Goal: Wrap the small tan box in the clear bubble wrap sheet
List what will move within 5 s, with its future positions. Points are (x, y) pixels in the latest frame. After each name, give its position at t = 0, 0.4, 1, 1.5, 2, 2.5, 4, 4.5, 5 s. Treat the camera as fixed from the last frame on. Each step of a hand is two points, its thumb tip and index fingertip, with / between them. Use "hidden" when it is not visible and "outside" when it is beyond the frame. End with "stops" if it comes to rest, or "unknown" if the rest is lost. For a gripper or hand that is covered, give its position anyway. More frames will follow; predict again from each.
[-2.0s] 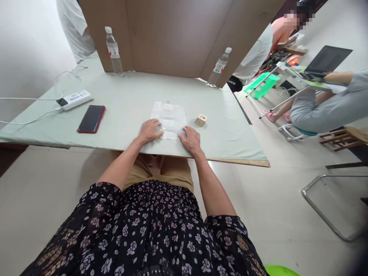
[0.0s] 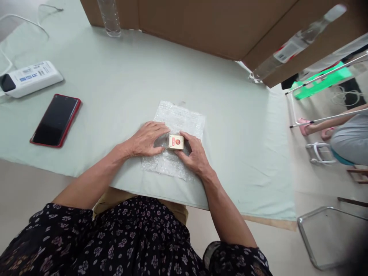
small tan box: (176, 142) (176, 142) (176, 142) (177, 143) (176, 141) (175, 148) (169, 151) stops
clear bubble wrap sheet: (175, 140) (175, 140) (175, 140) (175, 139) (178, 129) (178, 133) (174, 138) stops
left hand: (162, 148)/(173, 133) (162, 148)/(173, 134) (161, 148)/(170, 134) (162, 141)/(170, 129) (172, 147)/(170, 138) (171, 143)/(168, 145) (170, 147)/(164, 148) (149, 144)/(149, 139) (155, 150)/(145, 146)
right hand: (175, 149)/(176, 132) (176, 150)/(177, 136) (177, 150)/(180, 132) (176, 170)/(170, 170) (184, 137)/(183, 140) (179, 142)/(178, 145) (171, 160)/(168, 155) (166, 158)/(164, 149) (165, 156)/(165, 151)

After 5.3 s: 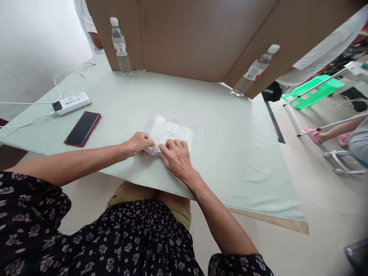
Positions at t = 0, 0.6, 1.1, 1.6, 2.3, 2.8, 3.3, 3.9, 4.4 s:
small tan box: (163, 149) (165, 151) (168, 152) (172, 153) (173, 153) (173, 153) (173, 155) stops
clear bubble wrap sheet: (170, 137) (176, 140) (177, 144) (177, 143) (172, 140) (171, 138) (174, 143) (173, 141) (173, 144)
left hand: (155, 145)/(150, 142) (161, 147)/(165, 147) (166, 148)/(168, 147) (168, 149)/(168, 150) (172, 151)/(177, 141) (172, 150)/(178, 139) (170, 152)/(176, 150) (169, 150)/(175, 148) (169, 150)/(170, 147)
right hand: (161, 153)/(161, 149) (162, 155)/(162, 151) (190, 159)/(195, 153) (180, 151)/(189, 142) (173, 155)/(177, 138) (173, 156)/(174, 134) (183, 143)/(184, 134) (174, 131)/(178, 136) (174, 134)/(173, 134)

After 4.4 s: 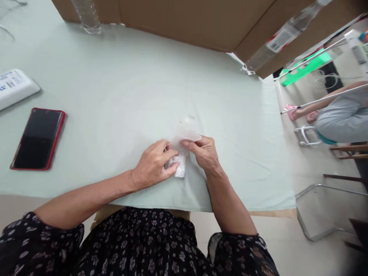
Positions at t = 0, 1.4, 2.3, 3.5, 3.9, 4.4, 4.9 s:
small tan box: (177, 164) (178, 172) (171, 156) (172, 155) (170, 153) (170, 158) (171, 163)
clear bubble wrap sheet: (181, 153) (177, 173) (172, 153) (172, 150) (171, 149) (170, 153) (171, 161)
left hand: (175, 160)/(176, 156) (170, 171)/(175, 162) (175, 151)/(170, 149) (175, 160)/(178, 145) (173, 156)/(176, 143) (172, 159)/(176, 150) (174, 167)/(175, 160)
right hand: (182, 141)/(179, 139) (180, 172)/(171, 167) (175, 158)/(173, 143) (180, 154)/(182, 130) (176, 151)/(182, 131) (178, 152)/(182, 135) (176, 147)/(174, 148)

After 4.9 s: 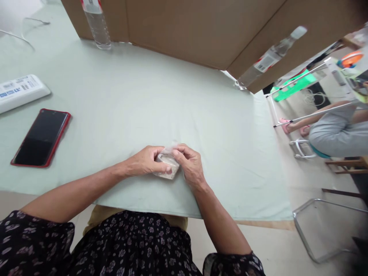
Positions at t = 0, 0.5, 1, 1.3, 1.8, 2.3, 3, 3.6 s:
small tan box: (167, 166) (166, 164) (166, 163) (167, 161) (167, 156) (163, 153) stops
clear bubble wrap sheet: (167, 164) (166, 163) (165, 162) (166, 160) (166, 156) (163, 154) stops
left hand: (170, 170)/(171, 164) (170, 164)/(169, 163) (171, 158)/(172, 155) (169, 157)/(173, 153) (167, 151)/(168, 155) (161, 144)/(165, 144) (162, 147)/(165, 145) (160, 149)/(165, 145)
right hand: (172, 151)/(171, 152) (170, 150)/(169, 153) (171, 151)/(168, 154) (172, 151)/(169, 154) (172, 150)/(167, 148) (165, 158)/(161, 151) (165, 161)/(166, 148) (167, 160)/(165, 149)

